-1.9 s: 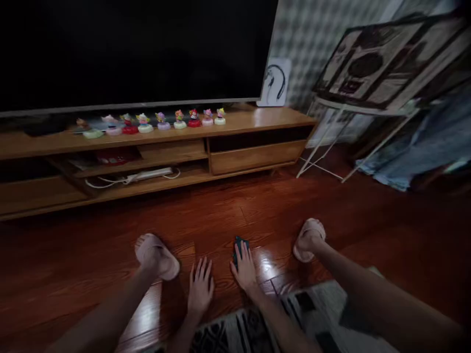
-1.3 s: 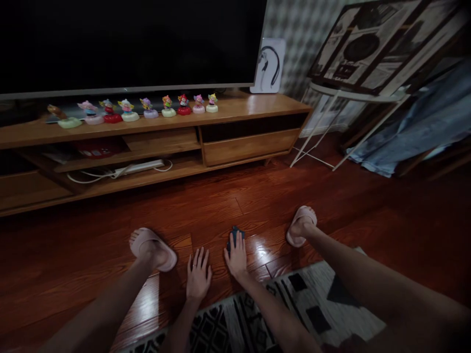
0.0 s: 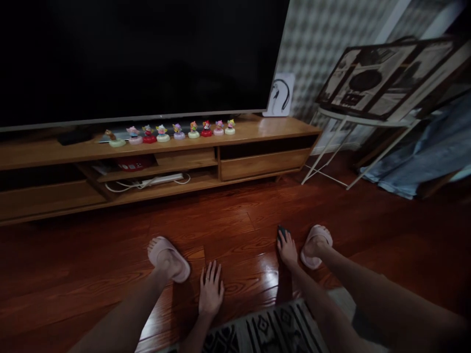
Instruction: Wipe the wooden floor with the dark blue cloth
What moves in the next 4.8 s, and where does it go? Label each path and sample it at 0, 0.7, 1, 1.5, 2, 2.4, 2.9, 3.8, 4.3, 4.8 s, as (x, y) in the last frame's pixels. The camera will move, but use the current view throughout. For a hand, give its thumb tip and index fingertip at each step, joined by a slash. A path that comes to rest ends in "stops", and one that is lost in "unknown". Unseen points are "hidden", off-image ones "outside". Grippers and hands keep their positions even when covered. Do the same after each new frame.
dark blue cloth: (283, 233) (269, 241) (265, 249) (271, 236) (239, 253) (273, 253) (286, 247) (273, 245) (264, 235) (228, 220)
right hand: (281, 240)/(279, 230) (268, 252)/(264, 242) (258, 260)/(256, 248) (269, 244)/(265, 235) (244, 266)/(233, 253) (265, 263)/(266, 250) (283, 256)/(278, 244) (266, 256)/(266, 243) (265, 246)/(260, 235) (225, 229)/(222, 220)

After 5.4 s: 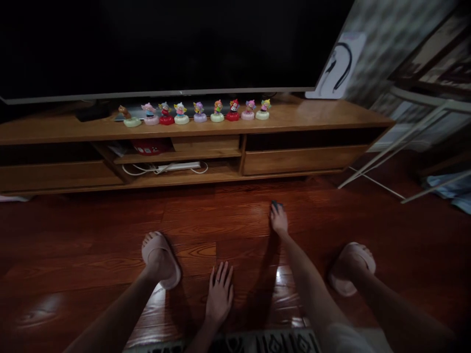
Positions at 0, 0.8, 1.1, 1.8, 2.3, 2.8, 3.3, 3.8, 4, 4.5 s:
dark blue cloth: (275, 206) (244, 250) (302, 249) (303, 249) (239, 257) (290, 252) (246, 251) (256, 257) (230, 271) (303, 252)
left hand: (228, 284)/(232, 266) (216, 274)/(215, 261) (208, 269)/(207, 256) (213, 281)/(214, 265) stops
right hand: (272, 212)/(272, 205) (248, 267)/(239, 253) (296, 256)/(299, 244) (299, 257)/(300, 246) (237, 271)/(233, 255) (280, 261)/(286, 250) (246, 264)/(238, 252) (252, 272)/(249, 257) (231, 286)/(222, 274) (294, 256)/(299, 247)

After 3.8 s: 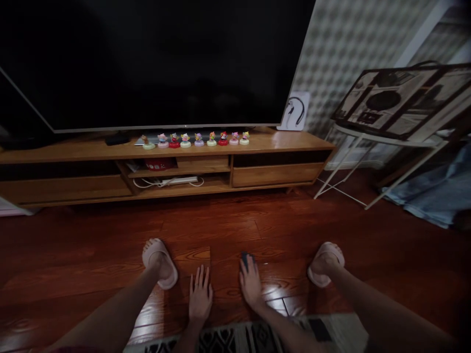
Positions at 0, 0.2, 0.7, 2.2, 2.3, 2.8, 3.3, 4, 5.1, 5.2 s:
dark blue cloth: (247, 261) (223, 275) (287, 254) (188, 223) (212, 214) (286, 231) (215, 268) (226, 264) (202, 252) (193, 251)
left hand: (206, 285)/(208, 268) (207, 285)/(208, 268) (207, 285)/(208, 268) (171, 253)/(167, 247) (172, 253)/(169, 247) (172, 250)/(169, 238) (205, 285)/(207, 268) (207, 285)/(208, 268) (207, 258)/(204, 246) (204, 257)/(199, 248)
right hand: (243, 274)/(240, 262) (224, 289)/(215, 278) (279, 257)/(283, 250) (189, 232)/(185, 227) (212, 220)/(208, 215) (280, 234)/(284, 227) (214, 287)/(208, 274) (221, 276)/(220, 261) (247, 268)/(243, 254) (247, 268)/(243, 254)

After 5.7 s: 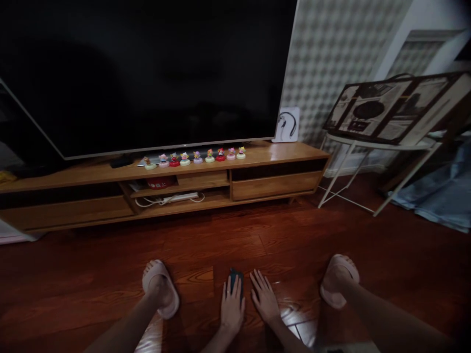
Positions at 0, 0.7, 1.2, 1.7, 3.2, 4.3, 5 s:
dark blue cloth: (235, 281) (236, 282) (183, 268) (231, 271) (235, 272) (181, 266) (189, 259)
left hand: (243, 296)/(241, 277) (250, 299)/(242, 281) (210, 273)/(204, 266) (235, 288)/(238, 272) (234, 285)/(235, 269) (195, 271)/(189, 261) (198, 268)/(196, 257)

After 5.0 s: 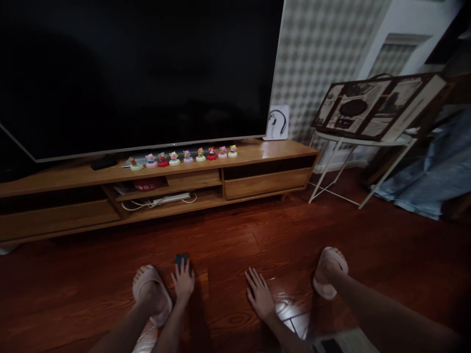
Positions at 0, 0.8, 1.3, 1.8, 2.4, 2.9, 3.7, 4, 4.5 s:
dark blue cloth: (183, 263) (209, 263) (230, 273) (182, 272) (184, 264) (236, 279) (233, 282) (210, 270) (202, 277)
left hand: (192, 271)/(190, 260) (214, 275)/(214, 262) (237, 289)/(236, 273) (189, 276)/(184, 264) (194, 274)/(191, 263) (245, 296)/(243, 279) (233, 298)/(230, 285) (217, 283)/(215, 269) unknown

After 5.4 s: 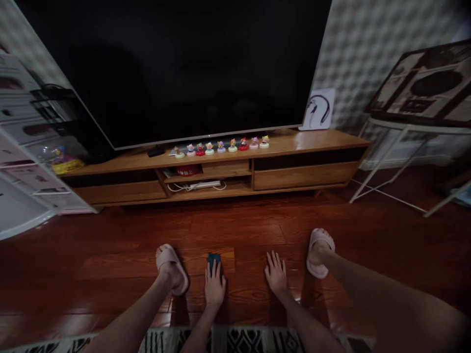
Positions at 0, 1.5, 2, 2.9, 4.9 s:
dark blue cloth: (214, 262) (187, 241) (242, 255) (223, 252) (296, 226)
left hand: (217, 274)/(213, 258) (195, 246)/(191, 239) (248, 269)/(248, 255) (185, 263)/(184, 254) (181, 266)/(178, 260)
right hand: (268, 267)/(266, 252) (265, 270)/(269, 257) (265, 269)/(269, 257) (218, 259)/(221, 244) (264, 227)/(268, 224)

